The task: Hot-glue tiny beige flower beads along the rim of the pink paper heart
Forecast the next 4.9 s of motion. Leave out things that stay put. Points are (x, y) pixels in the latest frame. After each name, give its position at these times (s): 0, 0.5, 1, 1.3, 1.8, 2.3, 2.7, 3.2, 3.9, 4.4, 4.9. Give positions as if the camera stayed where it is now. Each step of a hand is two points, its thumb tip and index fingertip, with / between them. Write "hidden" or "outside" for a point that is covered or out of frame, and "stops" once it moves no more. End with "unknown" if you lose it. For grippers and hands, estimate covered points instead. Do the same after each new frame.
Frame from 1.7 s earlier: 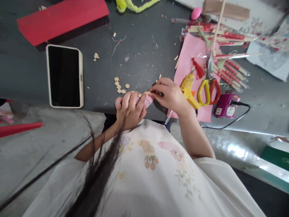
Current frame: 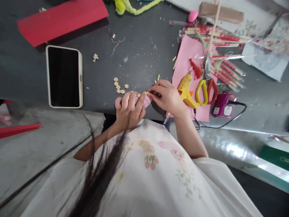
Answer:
left hand: (144, 107)/(146, 94) (145, 106)/(147, 94) (141, 101)/(144, 94) (132, 100)/(138, 93) (126, 110)/(132, 105) (131, 113)/(135, 106) (132, 113)/(135, 106) (134, 113)/(137, 106) (134, 113)/(138, 106) (129, 112)/(133, 105) (114, 103)/(121, 98)
right hand: (150, 93)/(148, 93) (154, 97)/(147, 96) (154, 97)/(147, 98) (153, 97)/(147, 97) (156, 106)/(150, 102) (155, 107)/(149, 101) (156, 106)/(150, 101) (158, 106)/(152, 101) (157, 102)/(150, 94) (154, 103)/(147, 97) (131, 88)/(129, 87)

